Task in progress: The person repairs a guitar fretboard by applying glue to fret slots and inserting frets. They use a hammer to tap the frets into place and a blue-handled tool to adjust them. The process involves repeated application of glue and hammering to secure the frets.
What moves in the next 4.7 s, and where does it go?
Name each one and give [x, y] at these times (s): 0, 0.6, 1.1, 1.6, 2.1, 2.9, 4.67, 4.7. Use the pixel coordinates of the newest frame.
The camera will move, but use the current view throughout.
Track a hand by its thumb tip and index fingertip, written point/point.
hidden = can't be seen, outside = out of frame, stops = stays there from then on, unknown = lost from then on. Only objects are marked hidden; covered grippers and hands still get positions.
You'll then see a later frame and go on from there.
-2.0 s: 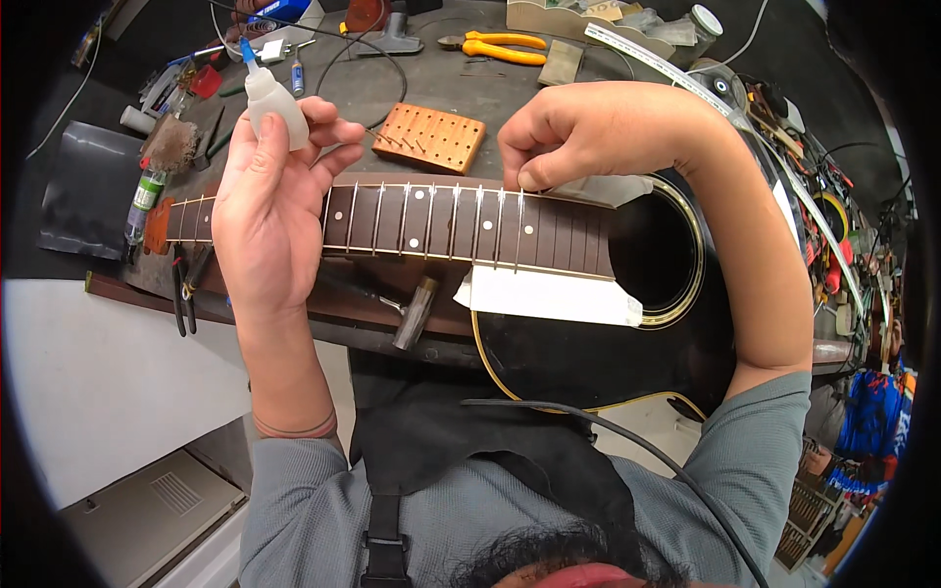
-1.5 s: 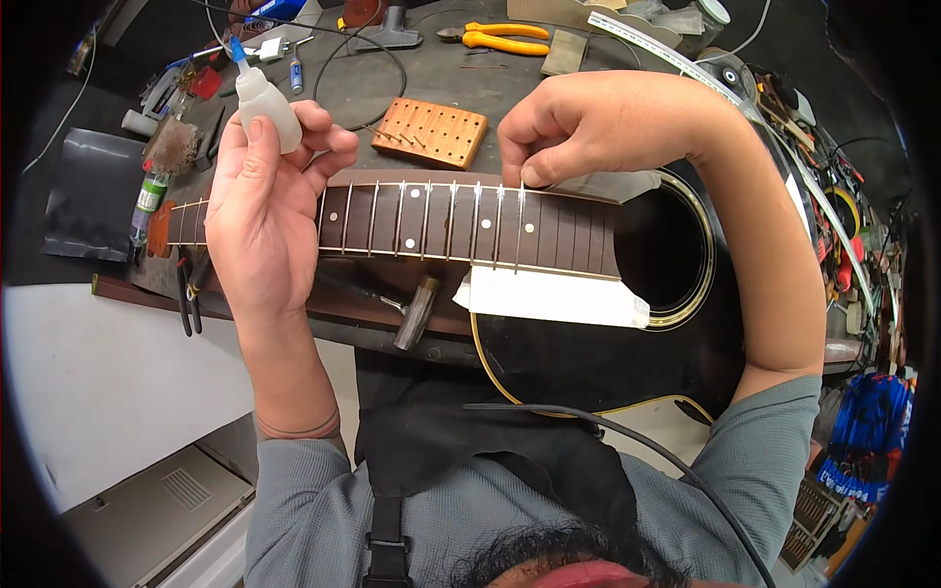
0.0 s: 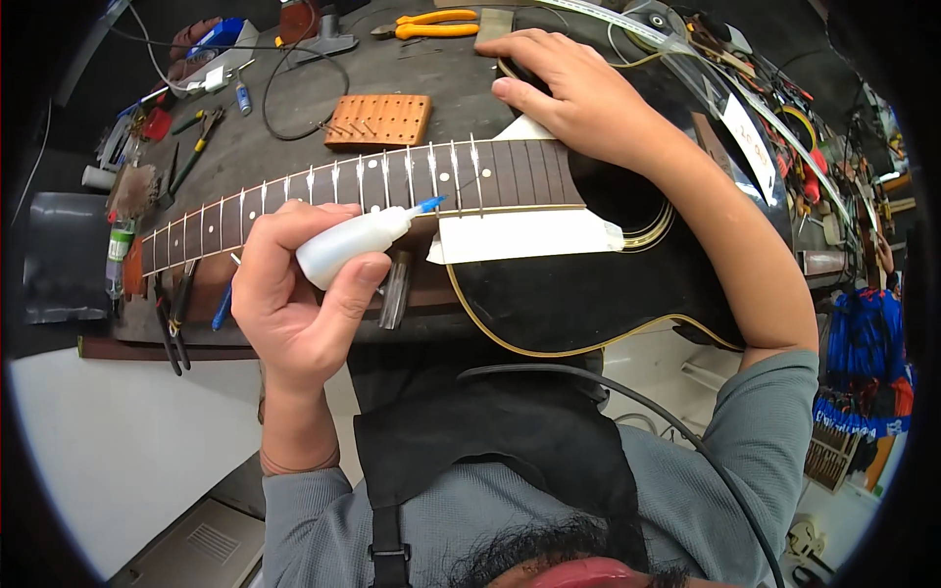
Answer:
white glue bottle with blue nozzle: [354, 243] [363, 242] [361, 241] [359, 251] [363, 274] [349, 284] [367, 313] [359, 315]
left hand: [382, 255]/[342, 217] [389, 249]/[348, 223] [387, 248]/[351, 222] [389, 260]/[350, 238] [392, 283]/[356, 260] [377, 293]/[345, 262] [403, 315]/[350, 285] [396, 322]/[340, 285]

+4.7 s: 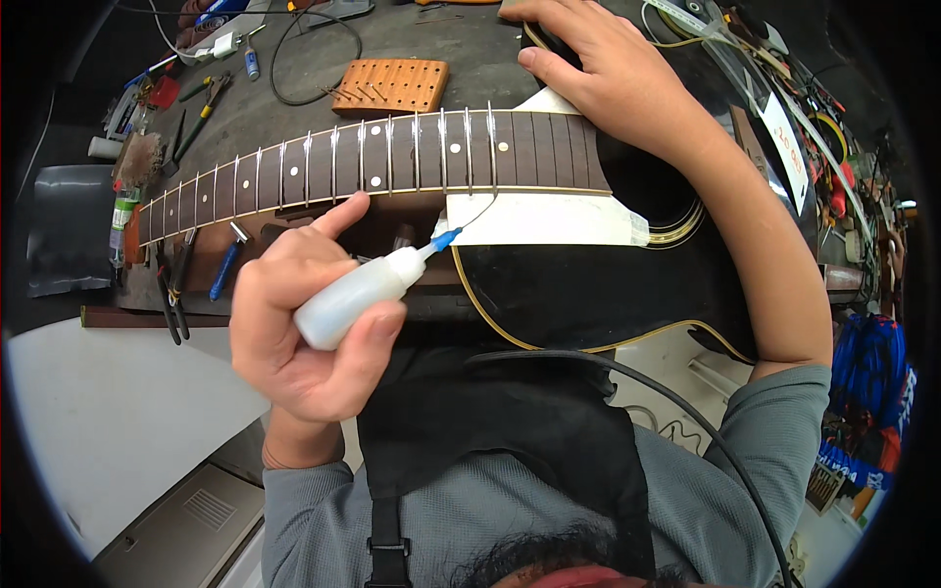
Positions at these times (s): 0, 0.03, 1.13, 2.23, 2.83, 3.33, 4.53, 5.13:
white glue bottle with blue nozzle: [360, 294] [351, 296] outside [234, 103] stops
thin metal fret wire: hidden hidden hidden hidden hidden hidden [591, 215] [558, 214]
left hand: [396, 302]/[338, 265] [387, 311]/[326, 266] outside [241, 115]/[258, 89] [174, 277]/[161, 271] [159, 247]/[140, 238] [559, 149]/[578, 171] [539, 187]/[552, 206]
right hand: [534, 55]/[526, 17] [533, 54]/[526, 16] [606, 62]/[603, 34] [639, 266]/[630, 207] [339, 82]/[352, 62] [329, 85]/[329, 73] [598, 278]/[630, 269] [547, 309]/[574, 111]

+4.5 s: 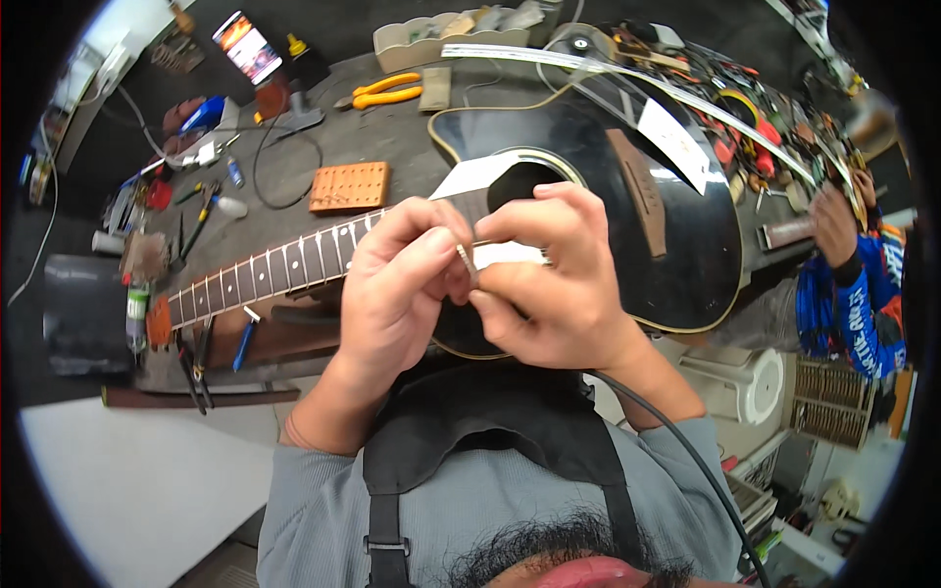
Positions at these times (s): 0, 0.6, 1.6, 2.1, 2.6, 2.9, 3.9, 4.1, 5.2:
thin metal fret wire: [466, 260] [449, 265] [371, 358] [380, 367] [348, 408] [397, 378] [431, 381] [430, 380] [443, 380]
silver fret tang nipper with worn handles: [203, 345] [203, 345] [203, 345] [211, 329] [250, 454] [327, 423] [391, 428] stops
left hand: [435, 230]/[453, 238] [433, 253]/[447, 260] [188, 361]/[180, 359] [219, 339]/[207, 330] [232, 444]/[219, 405] [334, 417]/[339, 391] [398, 423]/[423, 389] [404, 422]/[425, 388] [396, 423]/[414, 388]
right hand: [488, 296]/[497, 285] [465, 323]/[440, 206] [370, 371]/[358, 364] [380, 371]/[378, 364] [370, 412]/[360, 401] [406, 385]/[400, 373] [439, 380]/[432, 376] [439, 379]/[432, 375] [450, 381]/[444, 378]

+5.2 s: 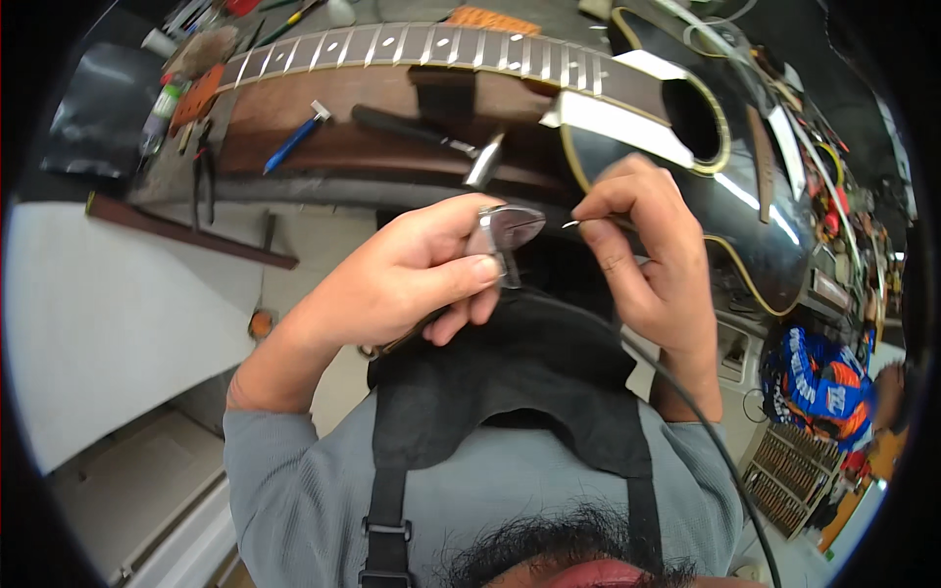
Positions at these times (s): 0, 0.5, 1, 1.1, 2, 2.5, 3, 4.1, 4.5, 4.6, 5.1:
thin metal fret wire: [581, 222] [677, 176] [667, 184] [665, 185] [643, 204] [628, 207] [629, 225] [447, 205] [442, 149] [453, 122] [516, 117]
silver fret tang nipper with worn handles: [470, 270] [542, 243] [554, 236] [555, 238] [553, 251] [556, 256] [346, 190] [225, 146] stops
black end-cutting pliers with red bands: [203, 173] [203, 173] [203, 173] [203, 173] [203, 173] [203, 173] [203, 173] [189, 176] [220, 207] [302, 185] [450, 189]
left hand: [503, 257]/[523, 231] [584, 247]/[573, 235] [596, 243]/[581, 232] [597, 243]/[582, 232] [577, 253]/[595, 216] [577, 256]/[596, 219] [357, 201]/[374, 147] [189, 204]/[191, 206] [265, 265]/[252, 168] [333, 272]/[329, 146] [421, 262]/[454, 145]
right hand: [583, 230]/[589, 217] [712, 176]/[689, 159] [705, 184]/[688, 176] [701, 183]/[685, 177] [662, 204]/[669, 197] [615, 209]/[646, 203] [614, 228]/[635, 221] [458, 214]/[459, 210] [457, 164]/[454, 153] [468, 141]/[465, 130] [521, 128]/[513, 111]

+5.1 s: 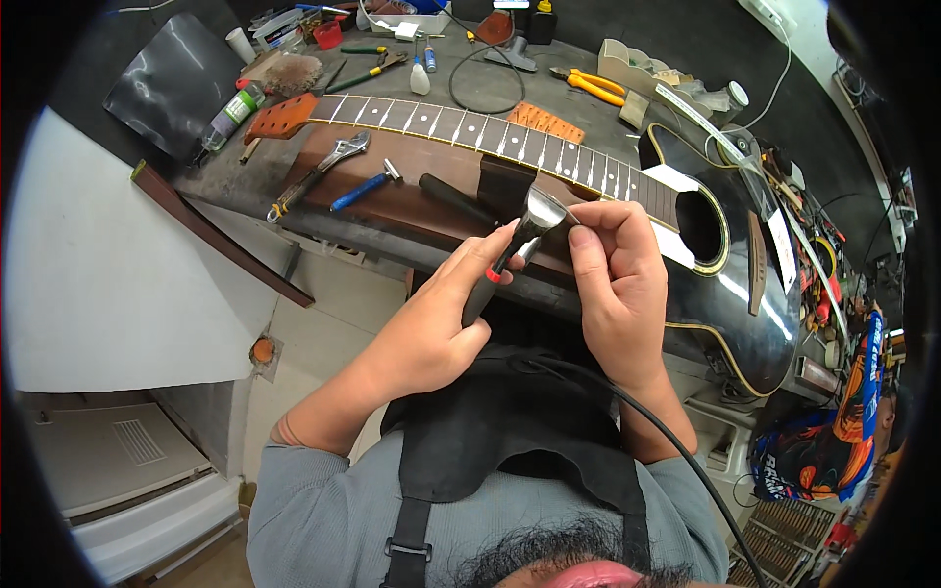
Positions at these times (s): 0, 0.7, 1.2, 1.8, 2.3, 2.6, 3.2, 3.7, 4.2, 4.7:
thin metal fret wire: [573, 218] [563, 209] [573, 209] [575, 209] [604, 236] [594, 222] [621, 204] [613, 214] stops
black end-cutting pliers with red bands: [504, 265] [490, 266] [504, 268] [511, 274] [529, 285] [541, 296] [527, 269] [538, 273] stops
left hand: [469, 321]/[517, 230] [490, 313]/[505, 233] [526, 317]/[522, 253] [534, 324]/[530, 262] [542, 357]/[563, 289] [528, 368]/[576, 304] [501, 327]/[541, 241] [504, 316]/[545, 225] [503, 316]/[542, 238] [517, 331]/[545, 275]
right hand: [577, 227]/[572, 213] [565, 230]/[562, 214] [578, 225]/[615, 251] [579, 224]/[616, 256] [588, 235]/[603, 217] [598, 237]/[610, 232] [632, 221]/[636, 213] [616, 229]/[620, 221] [612, 234]/[615, 220] [611, 238]/[618, 231]

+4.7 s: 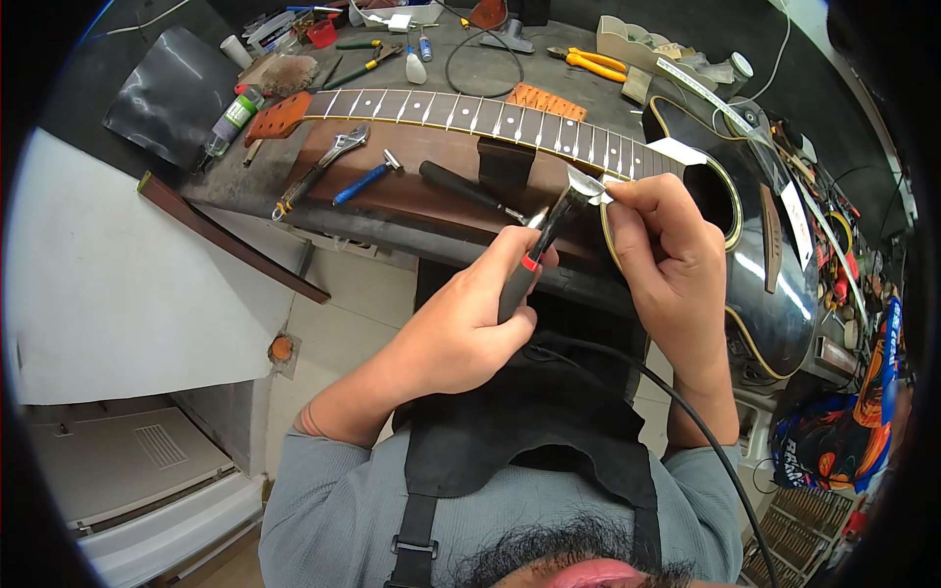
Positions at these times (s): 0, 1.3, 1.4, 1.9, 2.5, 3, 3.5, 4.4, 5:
thin metal fret wire: [607, 190] [582, 176] [586, 178] [549, 171] [670, 171] [656, 194] [648, 237] [674, 182] [658, 178]
black end-cutting pliers with red bands: [535, 256] [512, 249] [512, 251] [500, 248] [236, 190] [257, 183] stops
left hand: [522, 315]/[548, 256] [521, 323]/[539, 257] [520, 322]/[536, 255] [490, 302]/[495, 215] [246, 198]/[227, 189] [485, 177]/[494, 162] [651, 225]/[644, 251] [570, 208]/[582, 190] [474, 220]/[490, 197]
right hand: [613, 213]/[620, 206] [613, 210]/[642, 215] [615, 215]/[636, 211] [584, 206]/[601, 218] [689, 211]/[703, 216] [662, 230]/[684, 239] [633, 299]/[671, 199] [665, 226]/[671, 150] [657, 213]/[658, 151]

